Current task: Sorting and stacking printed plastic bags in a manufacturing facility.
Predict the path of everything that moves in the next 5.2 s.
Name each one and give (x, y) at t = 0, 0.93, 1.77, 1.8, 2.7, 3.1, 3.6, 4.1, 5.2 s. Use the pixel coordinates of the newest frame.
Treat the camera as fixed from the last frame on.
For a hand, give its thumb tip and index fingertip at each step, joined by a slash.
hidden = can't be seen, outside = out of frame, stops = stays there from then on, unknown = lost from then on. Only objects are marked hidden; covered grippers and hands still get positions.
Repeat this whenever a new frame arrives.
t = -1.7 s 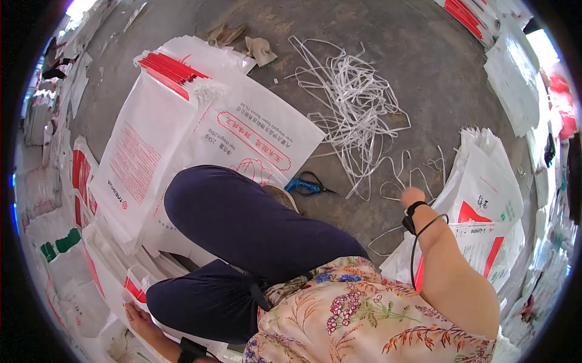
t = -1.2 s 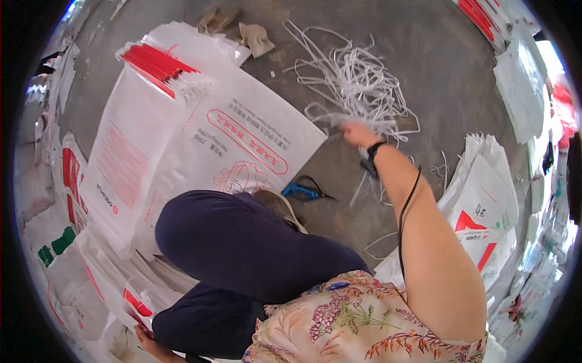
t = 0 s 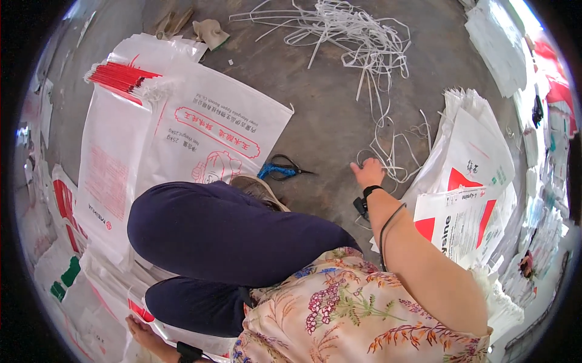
long white plastic strip: (387, 159) (295, 230) (73, 44) (84, 45) (195, 121) (278, 113) (369, 114) (291, 261) (273, 232)
left hand: (128, 320)/(128, 315) (173, 281)/(156, 259) (54, 264)/(50, 248) (55, 266)/(50, 251) (132, 313)/(125, 303) (163, 268)/(117, 225) (85, 247)/(89, 247) (132, 237)/(129, 228) (155, 202)/(153, 193)
right hand: (356, 167)/(367, 165) (255, 244)/(241, 233) unknown

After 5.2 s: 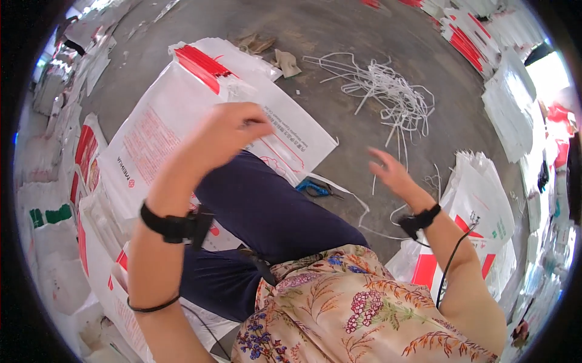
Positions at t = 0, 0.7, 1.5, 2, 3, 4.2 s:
long white plastic strip: (335, 185) (324, 88) (354, 173) hidden hidden hidden
bunch of white and red MEIHUA bags: (118, 290) (118, 290) (118, 290) (118, 290) (147, 353) (125, 323)
left hand: (266, 130)/(260, 128) (173, 89)/(173, 88) (165, 281)/(170, 274) (171, 255)/(175, 246) (164, 299)/(152, 298) (167, 321)/(147, 316)
right hand: (370, 167)/(370, 150) (351, 98)/(348, 106) (359, 161)/(360, 161) (360, 157)/(359, 151) (288, 129)/(285, 137) (149, 274)/(148, 259)

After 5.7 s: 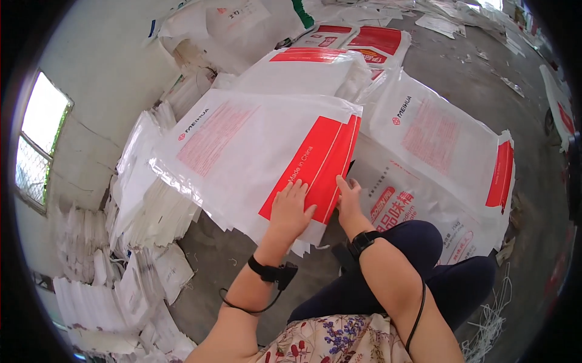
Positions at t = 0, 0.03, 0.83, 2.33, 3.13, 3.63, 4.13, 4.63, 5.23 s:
bunch of white and red MEIHUA bags: (259, 154) (260, 154) (255, 149) (252, 154) (253, 150) (249, 150) (249, 147) (261, 148) (261, 142)
left hand: (313, 205)/(304, 182) (315, 206)/(306, 183) (273, 158)/(286, 142) (281, 200)/(269, 185) (270, 217)/(267, 190) (277, 210)/(272, 186) (284, 191)/(279, 176) (239, 124)/(247, 108) (298, 167)/(296, 160)
right hand: (339, 177)/(340, 178) (341, 176)/(342, 177) (312, 187)/(315, 174) (316, 189)/(313, 182) (315, 188)/(309, 180) (317, 189)/(310, 183) (310, 187)/(300, 180) (323, 189)/(327, 173) (309, 189)/(324, 181)

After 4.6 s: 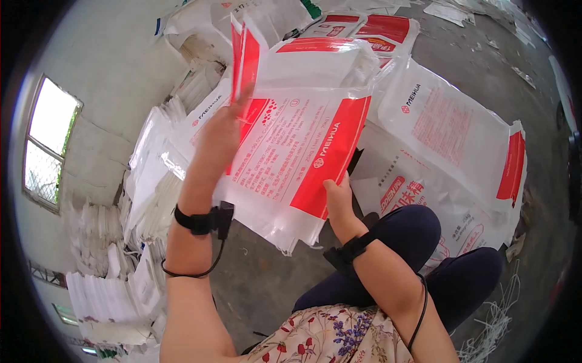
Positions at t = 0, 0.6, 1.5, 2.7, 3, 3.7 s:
left hand: (240, 119)/(248, 103) (302, 158)/(300, 151) (303, 190)/(300, 186) (310, 192)/(300, 182) (291, 184)/(286, 184) (307, 194)/(302, 181)
right hand: (327, 179)/(331, 163) (313, 179)/(330, 171) (310, 180)/(308, 177) (313, 176)/(307, 181) (311, 173)/(302, 176) (311, 181)/(311, 181)

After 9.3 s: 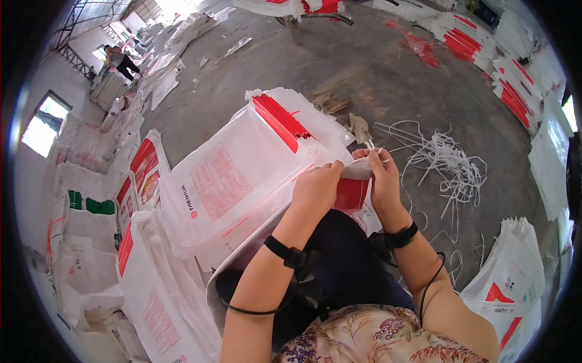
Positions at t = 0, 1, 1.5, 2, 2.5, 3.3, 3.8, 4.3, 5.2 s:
bunch of white and red MEIHUA bags: (255, 238) (254, 236) (251, 232) (292, 204) (280, 236) (203, 164) (230, 172) (221, 179) (217, 178)
left hand: (338, 176)/(336, 172) (335, 176)/(331, 171) (333, 174)/(328, 170) (261, 203)/(258, 193) (190, 300)/(189, 300) (125, 166)/(123, 154) (234, 227)/(230, 221) (211, 223)/(213, 222) (183, 218)/(182, 220)
right hand: (374, 154)/(368, 151) (361, 173)/(369, 163) (361, 169)/(364, 163) (361, 178)/(359, 177) (361, 178)/(360, 173) (290, 123)/(291, 118) (287, 119)/(287, 109) (299, 134)/(288, 118) (300, 133)/(287, 120)

